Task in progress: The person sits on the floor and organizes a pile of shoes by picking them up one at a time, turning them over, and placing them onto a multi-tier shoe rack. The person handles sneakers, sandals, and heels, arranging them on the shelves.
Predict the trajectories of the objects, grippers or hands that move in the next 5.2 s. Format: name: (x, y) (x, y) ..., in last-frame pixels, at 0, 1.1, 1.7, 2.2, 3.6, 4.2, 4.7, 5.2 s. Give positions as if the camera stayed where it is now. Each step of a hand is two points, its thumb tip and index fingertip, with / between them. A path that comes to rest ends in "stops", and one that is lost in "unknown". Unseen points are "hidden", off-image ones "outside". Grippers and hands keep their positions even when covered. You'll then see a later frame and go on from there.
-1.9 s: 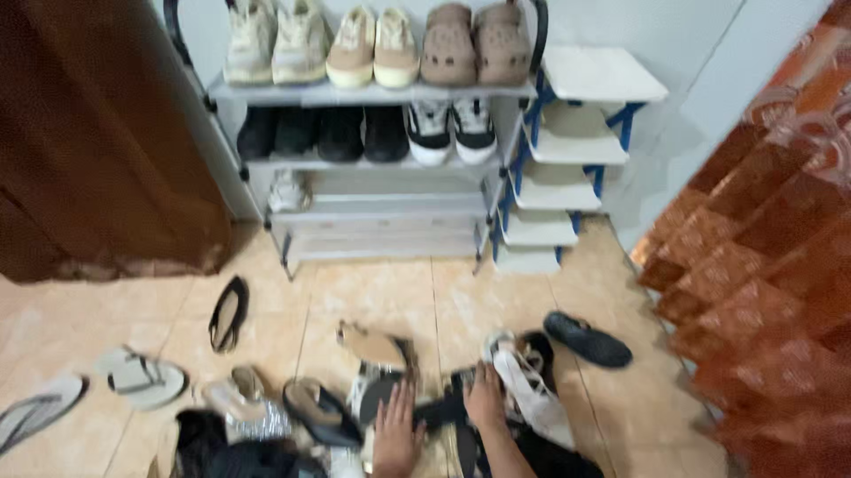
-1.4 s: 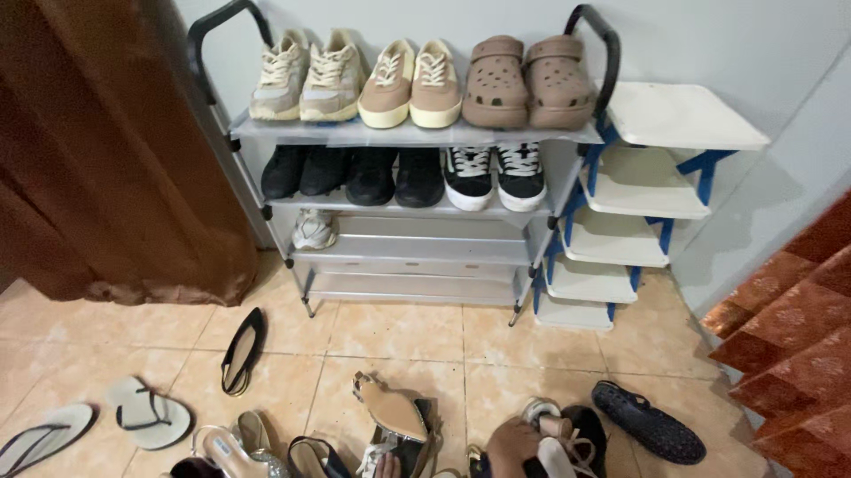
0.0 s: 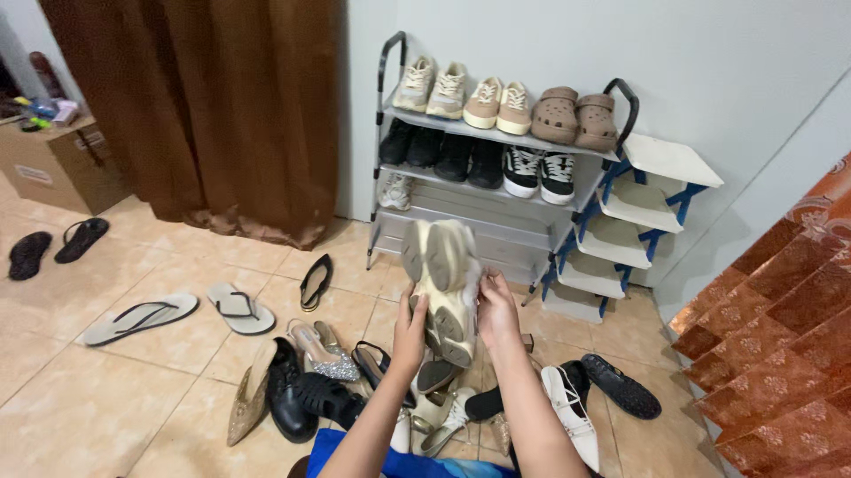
white chunky sneaker: (444, 289) (439, 260) (429, 278) (420, 272) (455, 143) (455, 173) (427, 272) (426, 274)
left hand: (423, 298)/(415, 282) (401, 271)/(408, 264) (413, 286)/(453, 281) (416, 286)/(436, 273) (465, 191)/(426, 145) (462, 210)/(429, 172) (432, 289)/(403, 271) (413, 298)/(399, 295)
right hand: (484, 281)/(481, 269) (439, 304)/(478, 277) (409, 372)/(404, 342) (403, 368)/(417, 338) (465, 210)/(494, 186) (464, 227)/(485, 211) (443, 302)/(445, 297) (439, 300)/(442, 295)

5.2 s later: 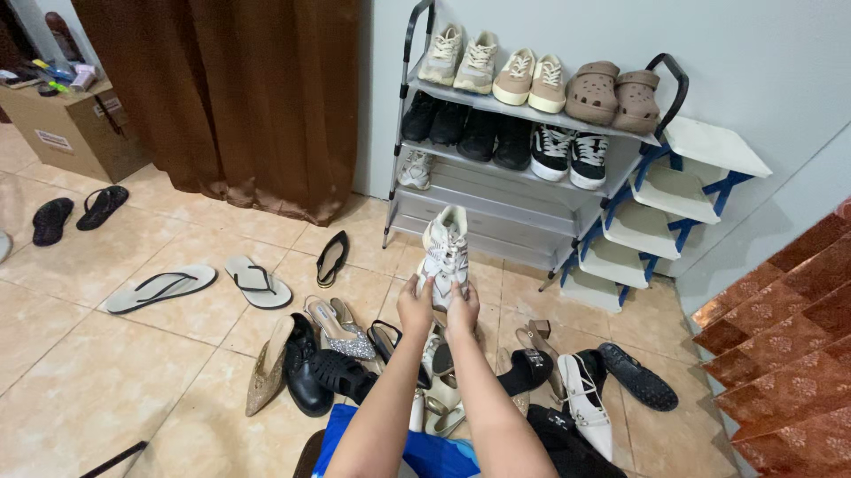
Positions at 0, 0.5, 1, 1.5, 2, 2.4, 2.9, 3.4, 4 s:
white chunky sneaker: (444, 255) (457, 233) (452, 202) (449, 187) (449, 181) (447, 180) (445, 171) stops
left hand: (430, 278)/(414, 275) (433, 261)/(427, 255) (431, 229)/(429, 227) (435, 215)/(432, 211) (431, 239)/(424, 235) (443, 213)/(436, 205) (418, 288)/(407, 277) (400, 340)/(386, 317) (401, 358)/(391, 331)
right hand: (456, 281)/(458, 277) (458, 263)/(476, 254) (455, 242)/(468, 244) (455, 224)/(464, 225) (458, 198)/(463, 194) (454, 196)/(460, 196) (437, 262)/(443, 241) (429, 329)/(442, 309) (459, 352)/(477, 326)

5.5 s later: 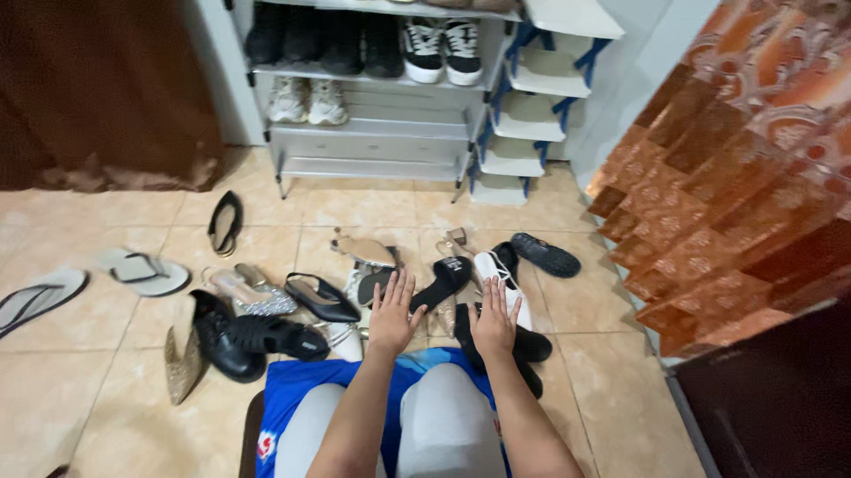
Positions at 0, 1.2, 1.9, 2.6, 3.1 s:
black leather lace-up shoe: (223, 339) (223, 339) (250, 343) (237, 324) (308, 274)
left hand: (424, 307)/(410, 275) (253, 321)/(222, 304) (248, 331)/(224, 308) (230, 285)/(218, 287) (279, 229)/(274, 239)
right hand: (469, 304)/(490, 278) (285, 314)/(290, 281) (254, 325)/(252, 300) (282, 299)/(283, 274) (314, 271)/(327, 263)

